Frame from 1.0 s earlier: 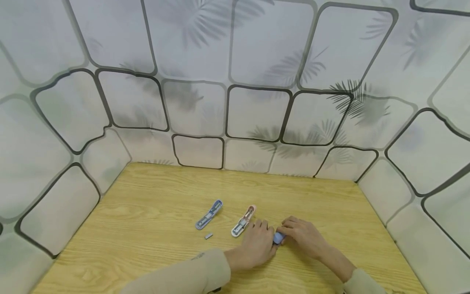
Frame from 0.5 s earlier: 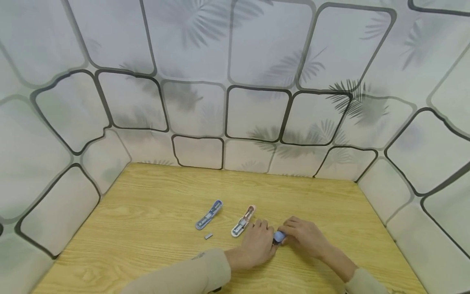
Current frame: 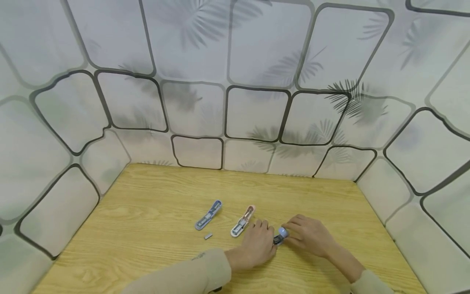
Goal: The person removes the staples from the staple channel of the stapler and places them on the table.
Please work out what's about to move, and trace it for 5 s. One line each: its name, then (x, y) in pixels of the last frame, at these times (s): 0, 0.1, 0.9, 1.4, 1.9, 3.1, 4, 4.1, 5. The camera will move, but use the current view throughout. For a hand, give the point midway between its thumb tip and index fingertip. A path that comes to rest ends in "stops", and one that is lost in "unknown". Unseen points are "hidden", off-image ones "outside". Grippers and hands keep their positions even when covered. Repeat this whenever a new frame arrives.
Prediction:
small silver strip of staples: hidden hidden hidden hidden hidden hidden (276, 240) (276, 240) (285, 236)
right hand: (284, 234) (284, 233) (289, 227) (292, 224) (294, 223) (284, 233) (278, 238) (279, 238) (288, 235)

